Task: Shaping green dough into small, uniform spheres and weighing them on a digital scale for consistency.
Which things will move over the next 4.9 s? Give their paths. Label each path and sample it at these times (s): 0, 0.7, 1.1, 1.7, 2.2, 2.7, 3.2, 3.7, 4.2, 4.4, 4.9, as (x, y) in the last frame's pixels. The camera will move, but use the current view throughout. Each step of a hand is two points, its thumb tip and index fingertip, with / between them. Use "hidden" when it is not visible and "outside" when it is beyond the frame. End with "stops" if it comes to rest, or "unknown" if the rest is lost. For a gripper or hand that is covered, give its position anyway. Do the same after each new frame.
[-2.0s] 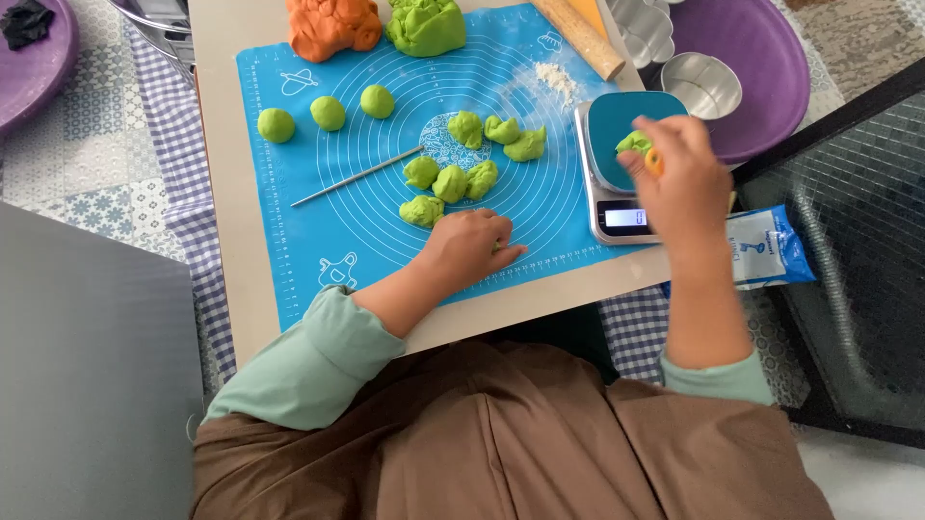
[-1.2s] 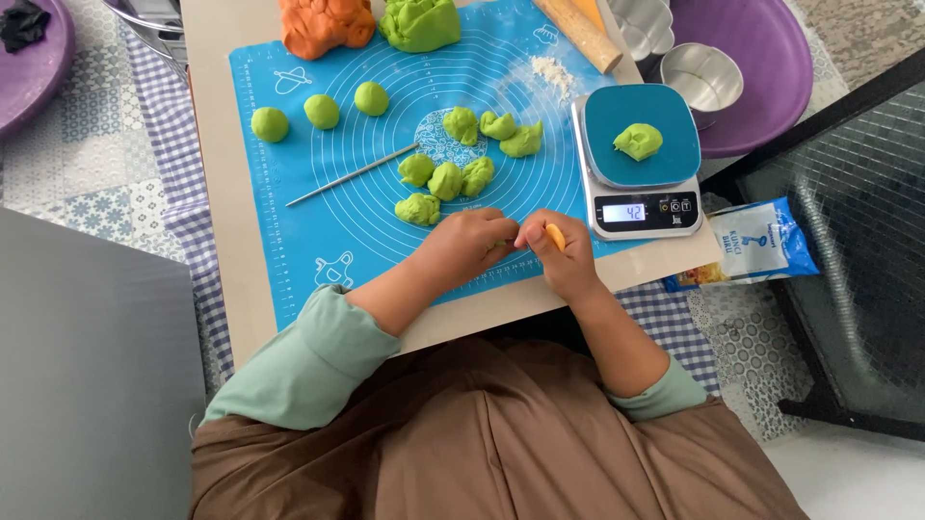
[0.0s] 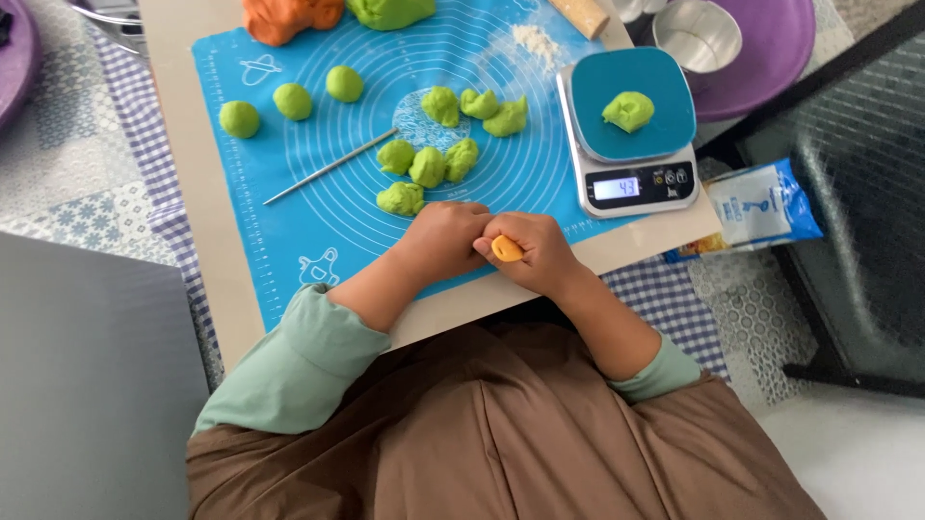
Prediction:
yellow plastic scraper: (506, 248) (712, 107) (650, 76) (624, 71) (602, 131) (534, 222) (653, 173) (643, 110) (533, 212) (575, 175) (639, 126)
green dough piece: (629, 111) (629, 111) (629, 111) (629, 111) (629, 111) (629, 111) (629, 111) (624, 93) (480, 193) (532, 155) (628, 91)
green dough piece: hidden (483, 229) (486, 228) (488, 225) (478, 207) (475, 206) (458, 232) (484, 180) (497, 210) (505, 205) (505, 205)
left hand: (491, 247)/(479, 242) (508, 233)/(496, 228) (508, 228)/(495, 226) (507, 228)/(496, 225) (507, 215)/(503, 174) (479, 207)/(501, 205) (457, 161)/(459, 227) (483, 200)/(479, 140) (488, 202)/(471, 149) (507, 218)/(483, 142) (508, 226)/(511, 170)
right hand: (476, 239)/(489, 248) (814, 122)/(707, 117) (706, 24)/(654, 69) (638, 35)/(616, 88) (691, 66)/(619, 117) (602, 240)/(536, 244) (610, 206)/(613, 169) (619, 101)/(636, 75) (474, 234)/(482, 166) (531, 169)/(533, 137) (608, 111)/(635, 61)

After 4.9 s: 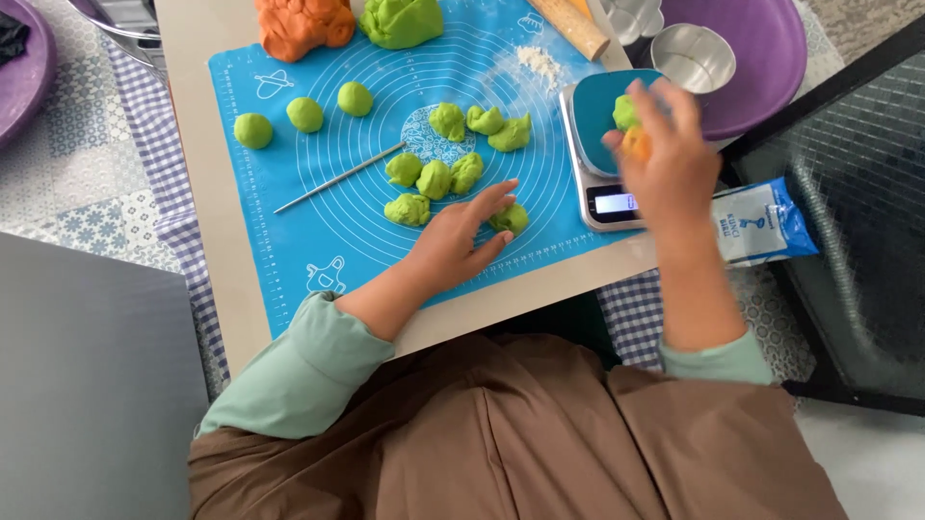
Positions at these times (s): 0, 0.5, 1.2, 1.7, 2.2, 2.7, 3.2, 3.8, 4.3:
yellow plastic scraper: (637, 144) (535, 263) (665, 206) (657, 92) (637, 103) (649, 103) (540, 126) (531, 114) (703, 101)
left hand: (511, 238)/(515, 184) (499, 232)/(515, 181) (502, 230)/(514, 183) (505, 237)/(514, 187) (509, 243)/(520, 194) (510, 231)/(507, 191) (460, 193)/(444, 146) (470, 199)/(466, 172) (465, 197)/(447, 162)
right hand: (608, 130)/(634, 84) (487, 265)/(499, 266) (723, 230)/(660, 213) (717, 26)/(676, 77) (675, 45)/(651, 89) (723, 26)/(682, 70) (615, 47)/(571, 88) (597, 58)/(547, 99) (788, 52)/(683, 93)

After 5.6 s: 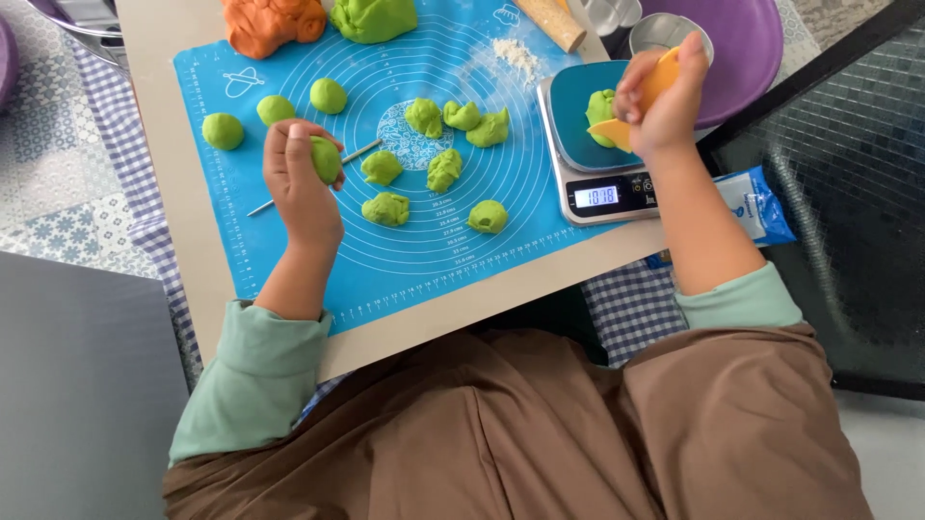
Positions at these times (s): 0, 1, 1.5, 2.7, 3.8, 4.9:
yellow plastic scraper: (639, 104) (634, 147) (626, 131) (511, 239) (663, 117) (679, 156)
green dough piece: (603, 113) (603, 113) (603, 113) (603, 113) (593, 98) (470, 187)
green dough piece: (324, 159) (397, 198) (398, 199) (439, 267) (383, 206) (432, 240)
left hand: (296, 128)/(320, 138) (420, 180)/(422, 183) (424, 184)/(420, 190) (466, 263)/(460, 260) (410, 203)/(405, 175) (452, 239)/(457, 231)
right hand: (694, 36)/(629, 93) (600, 148)/(606, 138) (597, 151)/(582, 146) (481, 231)/(481, 230) (567, 113)/(606, 59) (644, 179)/(686, 181)

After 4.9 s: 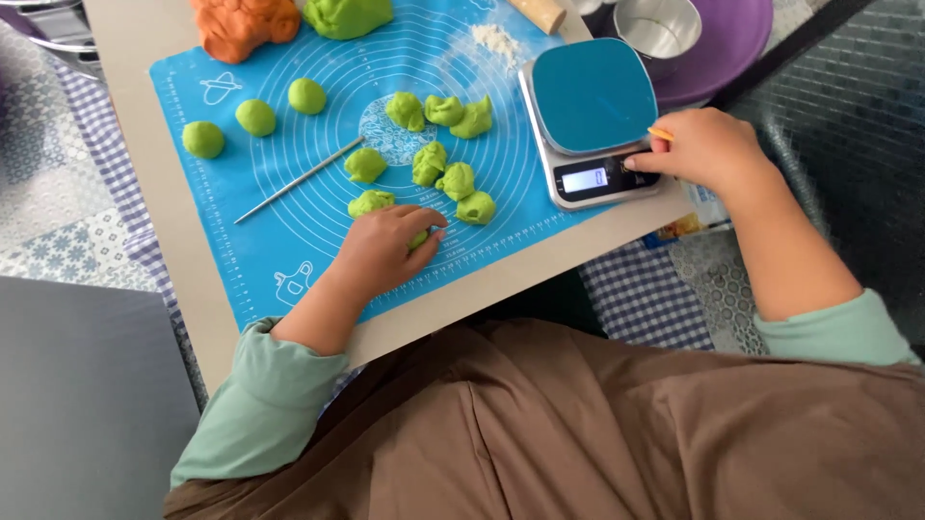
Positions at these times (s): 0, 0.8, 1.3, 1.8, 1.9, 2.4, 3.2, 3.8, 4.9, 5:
yellow plastic scraper: (663, 134) (693, 133) (638, 67) outside outside outside outside stops
digital kitchen scale: (591, 123) (593, 110) (582, 92) stops
green dough piece: (418, 237) (420, 226) (435, 233) (437, 234) (437, 232) (431, 220) (316, 179) (307, 176) (317, 160) (315, 160)
green dough piece: (366, 165) (366, 165) (366, 165) (366, 165) (366, 165) (366, 165) (360, 171) hidden (382, 136) (381, 136)
green dough piece: (370, 204) (370, 204) (370, 204) (370, 204) (370, 204) (370, 204) (367, 213) (397, 139) (386, 168) (386, 169)
left hand: (440, 235)/(444, 225) (436, 240)/(449, 202) (451, 249)/(450, 210) (448, 250)/(455, 210) (447, 244)/(453, 211) (444, 233)/(445, 199) (298, 180)/(301, 156) (293, 179)/(294, 155) (324, 160)/(313, 129) (326, 162)/(314, 129)
right hand: (631, 160)/(674, 159) (647, 106)/(676, 68) (590, 78)/(612, 26) (420, 25)/(413, 5) (411, 11)/outside (402, 9)/(395, 6) (378, 235)/(343, 196) (411, 153)/(396, 119) (392, 184)/(378, 152) (392, 184)/(377, 153)

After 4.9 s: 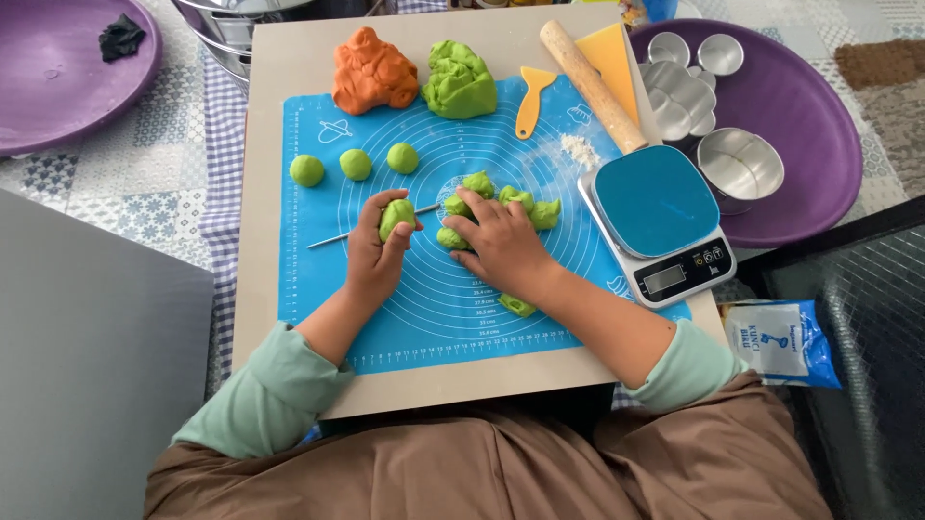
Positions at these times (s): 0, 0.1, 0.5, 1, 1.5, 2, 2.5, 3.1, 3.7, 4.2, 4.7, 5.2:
digital kitchen scale: (658, 224) (658, 224) (658, 224) (658, 224) (658, 224) (658, 224) (658, 224) (658, 224) (658, 224) (655, 220) (676, 222) (817, 378)
green dough piece: (511, 265) (511, 265) (511, 265) (511, 265) (511, 265) (511, 265) (511, 265) (513, 224) (516, 186) stops
green dough piece: (517, 303) (517, 303) (517, 303) (517, 303) (517, 303) (517, 303) (517, 303) (515, 273) (515, 215) stops
green dough piece: (397, 220) (396, 220) (396, 225) (445, 259) (482, 291) (481, 290) (477, 287) (450, 211) (443, 210) (469, 239) (471, 240) (477, 251)
green dough piece: (452, 237) (452, 238) (451, 239) (478, 215) (477, 219) (488, 177) (477, 190) stops
left hand: (404, 223)/(403, 193) (405, 225)/(404, 193) (403, 222)/(412, 210) (466, 267)/(462, 241) (496, 306)/(496, 279) (495, 301)/(497, 284) (494, 296)/(487, 281) (447, 204)/(465, 199) (437, 211)/(455, 194) (476, 257)/(487, 227) (479, 255)/(485, 226) (473, 270)/(493, 236)
right hand: (453, 251)/(450, 222) (452, 252)/(449, 222) (456, 250)/(449, 224) (482, 229)/(474, 199) (473, 236)/(466, 187) (490, 197)/(488, 153) (487, 218)/(470, 153) (516, 266)/(496, 263) (515, 216)/(493, 198) (679, 194)/(719, 188) (718, 188)/(729, 199) (914, 383)/(906, 403)

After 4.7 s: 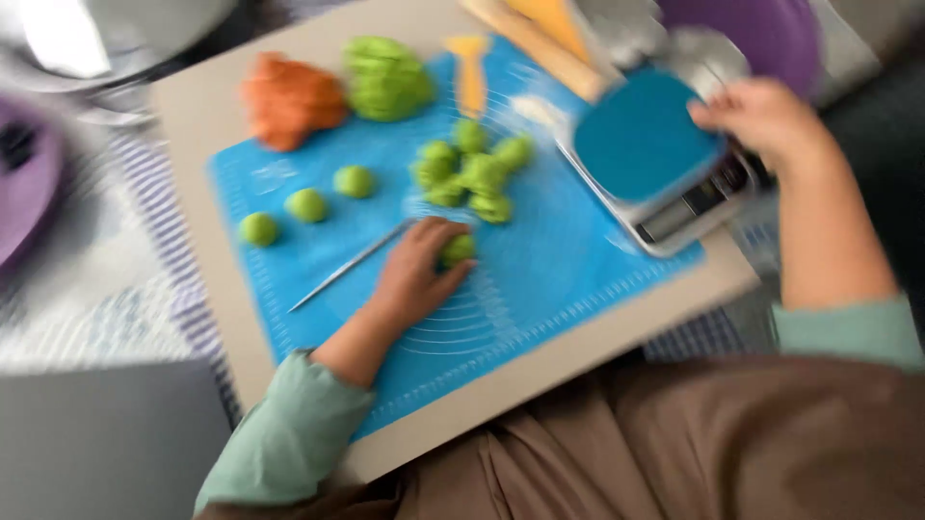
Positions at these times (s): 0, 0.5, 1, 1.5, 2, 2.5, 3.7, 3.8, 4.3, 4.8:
digital kitchen scale: (658, 159) (832, 267) (699, 203) hidden hidden hidden hidden hidden hidden hidden
green dough piece: (458, 248) (468, 257) (460, 249) (458, 246) (401, 210) (443, 287) hidden hidden hidden hidden
left hand: (472, 262)/(469, 229) (471, 278)/(480, 237) (463, 273)/(471, 227) (467, 266)/(467, 224) (391, 210)/(406, 189) (382, 225)/(419, 202) (415, 216)/(432, 206) (416, 217)/(431, 206) (407, 209)/(427, 198) (413, 209)/(429, 201)
right hand: (691, 111)/(705, 119) outside/(924, 266) (702, 219)/(707, 243) (706, 188)/(704, 187) (502, 195)/(503, 136) (422, 312)/(425, 279) (435, 361)/(449, 328) (445, 372)/(460, 340) (422, 310)/(433, 291) (441, 367)/(458, 322)

